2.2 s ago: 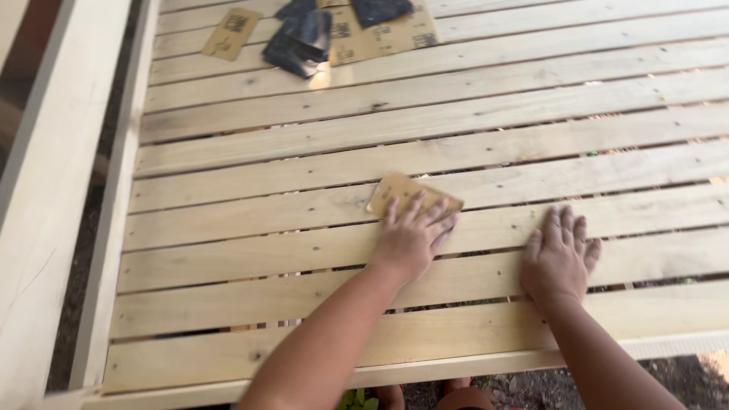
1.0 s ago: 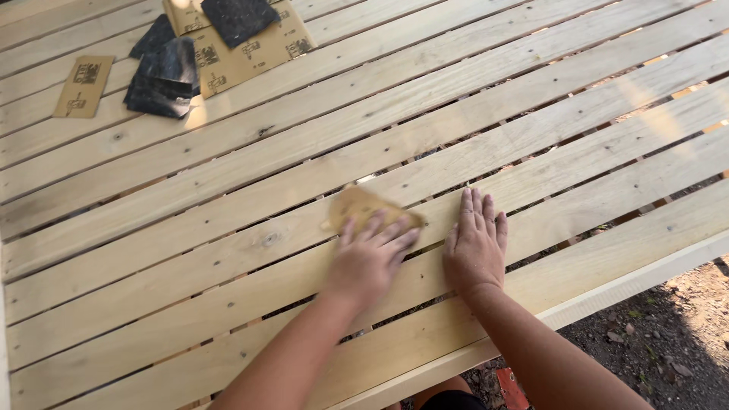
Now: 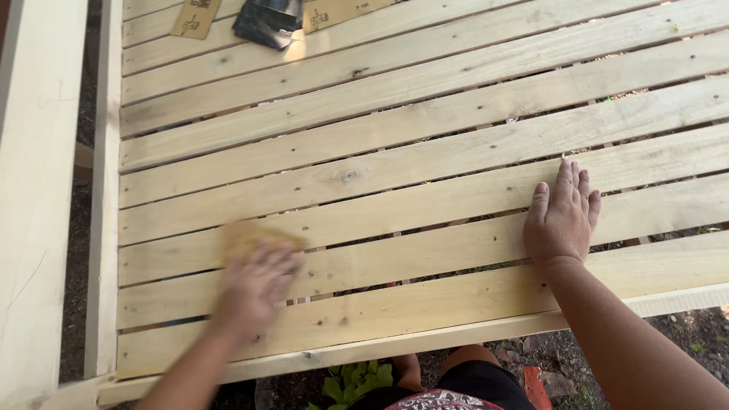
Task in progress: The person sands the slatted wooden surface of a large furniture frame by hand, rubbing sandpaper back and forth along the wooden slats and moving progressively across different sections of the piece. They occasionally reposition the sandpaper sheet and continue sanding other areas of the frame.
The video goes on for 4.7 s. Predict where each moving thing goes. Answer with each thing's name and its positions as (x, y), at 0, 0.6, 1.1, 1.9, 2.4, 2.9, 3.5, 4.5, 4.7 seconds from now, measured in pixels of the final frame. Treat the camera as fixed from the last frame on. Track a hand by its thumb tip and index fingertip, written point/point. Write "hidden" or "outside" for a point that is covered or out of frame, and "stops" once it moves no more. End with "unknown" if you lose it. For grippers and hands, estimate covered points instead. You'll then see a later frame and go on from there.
tan and black sandpaper piece: (257, 245) (432, 227) (354, 247) (330, 244) (238, 270) (291, 227) (462, 221) (333, 256) (236, 294)
left hand: (287, 277)/(299, 257) (461, 276)/(474, 259) (390, 287)/(403, 272) (372, 267)/(376, 239) (282, 270)/(283, 242) (334, 245)/(337, 224) (495, 272)/(505, 250) (366, 298)/(382, 283) (270, 328)/(287, 308)
right hand: (543, 187)/(570, 161) (563, 185)/(584, 156) (560, 175)/(566, 151) (546, 174)/(536, 155) (510, 184)/(514, 152) (516, 187)/(523, 153) (530, 185)/(529, 156) (559, 159)/(550, 139) (554, 160)/(546, 141)

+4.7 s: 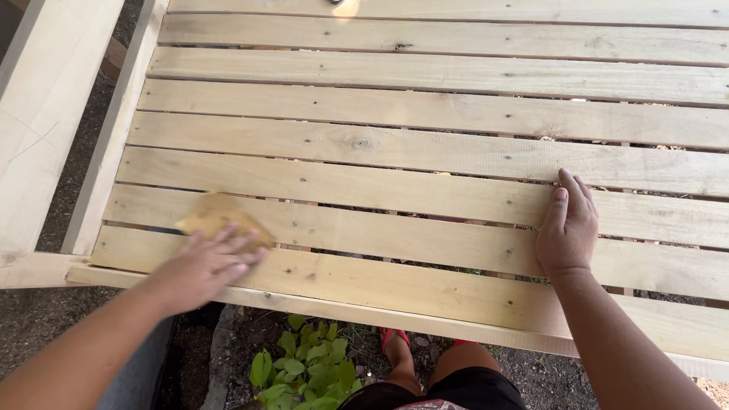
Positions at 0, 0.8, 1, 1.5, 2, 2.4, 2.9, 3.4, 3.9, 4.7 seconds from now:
tan and black sandpaper piece: (224, 223) (231, 244) (353, 257) (264, 251) (417, 261) (198, 252) (409, 276) (333, 291) (359, 289) (370, 280)
left hand: (246, 264)/(268, 253) (250, 280)/(271, 274) (370, 306)/(388, 302) (279, 289)/(304, 282) (436, 312)/(453, 310) (219, 261)/(215, 268) (477, 291)/(454, 302) (390, 282)/(379, 296) (393, 308)/(385, 310) (394, 301)/(386, 306)
right hand: (562, 192)/(561, 172) (555, 191)/(556, 170) (555, 191)/(558, 169) (555, 192)/(559, 170) (556, 188)/(559, 166) (552, 184)/(554, 164) (528, 272)/(541, 217) (526, 274)/(552, 223) (541, 273)/(571, 225) (557, 265)/(577, 225)

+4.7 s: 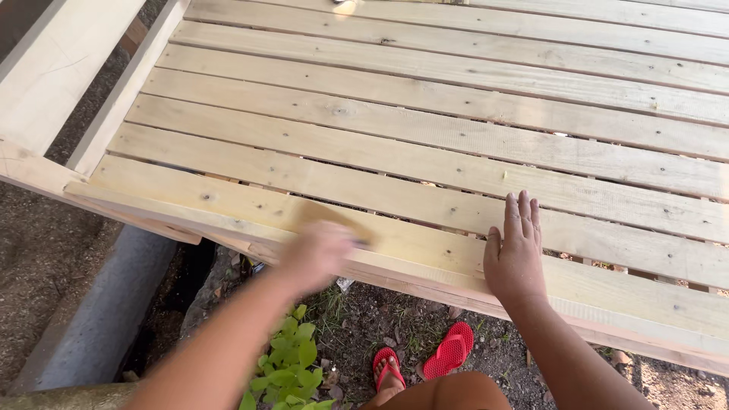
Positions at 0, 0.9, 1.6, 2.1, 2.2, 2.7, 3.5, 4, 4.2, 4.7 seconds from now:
tan and black sandpaper piece: (331, 225) (381, 223) (624, 270) (542, 274) (469, 261) (402, 226) (431, 271) (639, 307) (495, 271) (603, 281)
left hand: (350, 246)/(344, 252) (391, 257)/(403, 257) (624, 341)/(637, 343) (513, 312)/(528, 319) (436, 290)/(451, 296) (369, 267)/(396, 287) (432, 283)/(471, 283) (645, 323)/(687, 313) (491, 283)/(529, 274) (611, 296)/(640, 288)
right hand: (495, 230)/(514, 196) (534, 235)/(548, 208) (689, 244)/(694, 226) (687, 331)/(725, 325) (647, 338)/(708, 344) (631, 367)/(673, 387) (675, 315)/(720, 313) (693, 320)/outside (685, 314)/(722, 318) (679, 313)/(716, 315)

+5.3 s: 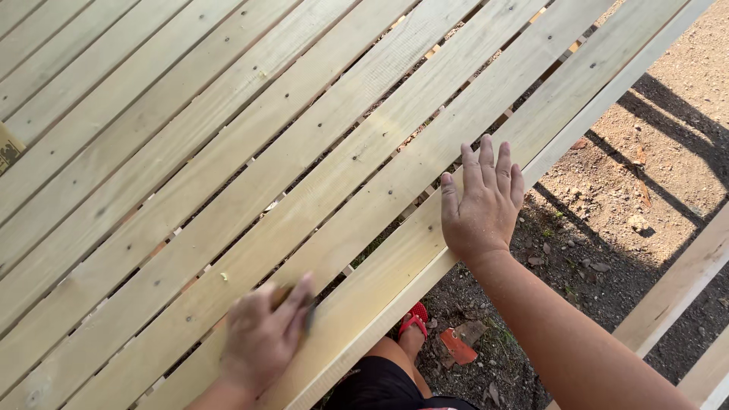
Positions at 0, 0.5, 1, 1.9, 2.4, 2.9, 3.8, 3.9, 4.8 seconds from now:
tan and black sandpaper piece: (290, 305) (338, 253) (401, 183) (450, 171) (282, 203) (264, 13) (169, 104) (233, 24) outside
left hand: (302, 315)/(304, 280) (353, 263)/(359, 230) (412, 201)/(422, 174) (471, 175)/(449, 132) (236, 193)/(256, 163) (101, 235)/(46, 245) (97, 267)/(44, 281) stops
right hand: (447, 177)/(469, 144) (446, 175)/(471, 142) (446, 172)/(471, 139) (473, 161)/(489, 128) (307, 212)/(278, 222) (292, 51)/(246, 2) (179, 136)/(144, 117) (228, 56)/(202, 27) (274, 8)/outside

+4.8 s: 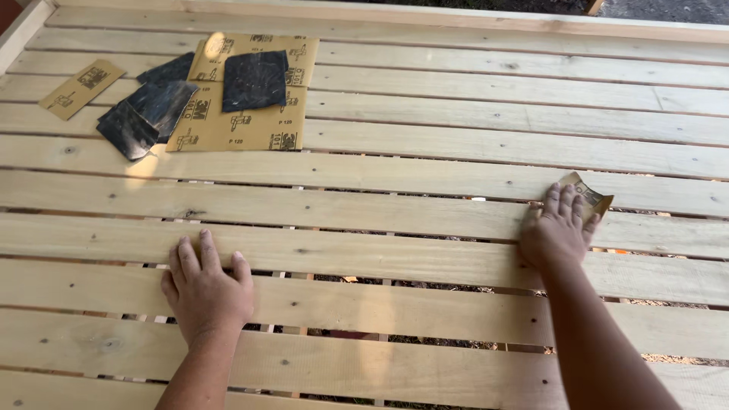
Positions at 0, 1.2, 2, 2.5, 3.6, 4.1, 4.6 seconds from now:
tan and black sandpaper piece: (581, 203) (317, 195) (364, 211) (381, 200) (413, 225) (563, 257) (361, 271)
left hand: (237, 256)/(200, 232) (245, 252)/(205, 228) (235, 255)/(196, 230) (239, 254)/(200, 230) (247, 251)/(208, 228) (250, 250)/(212, 226) (242, 245)/(213, 218)
right hand: (538, 203)/(561, 182) (305, 226)/(303, 191) (351, 246)/(349, 205) (356, 228)/(362, 191) (384, 258)/(396, 215) (526, 260)/(542, 232) (347, 316)/(341, 274)

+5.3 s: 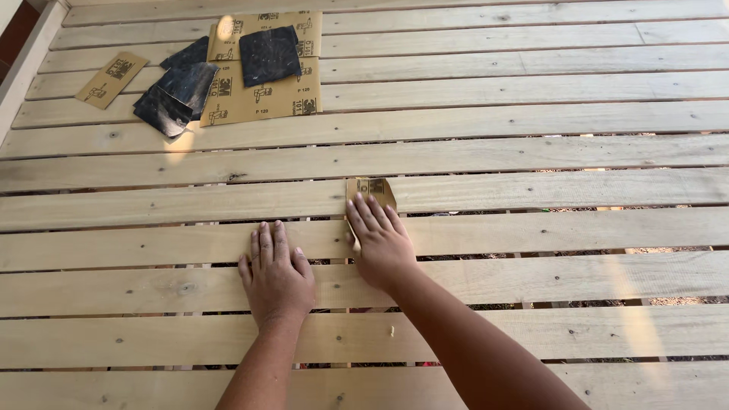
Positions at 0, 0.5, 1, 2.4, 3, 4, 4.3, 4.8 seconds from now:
tan and black sandpaper piece: (370, 200) (367, 217) (368, 213) (473, 204) (456, 217) (376, 217) (371, 298) (357, 313)
right hand: (348, 237)/(349, 202) (351, 257)/(349, 220) (361, 252)/(356, 212) (465, 233)/(463, 195) (446, 252)/(448, 209) (360, 248)/(357, 211) (381, 348)/(355, 297) (356, 368)/(339, 314)

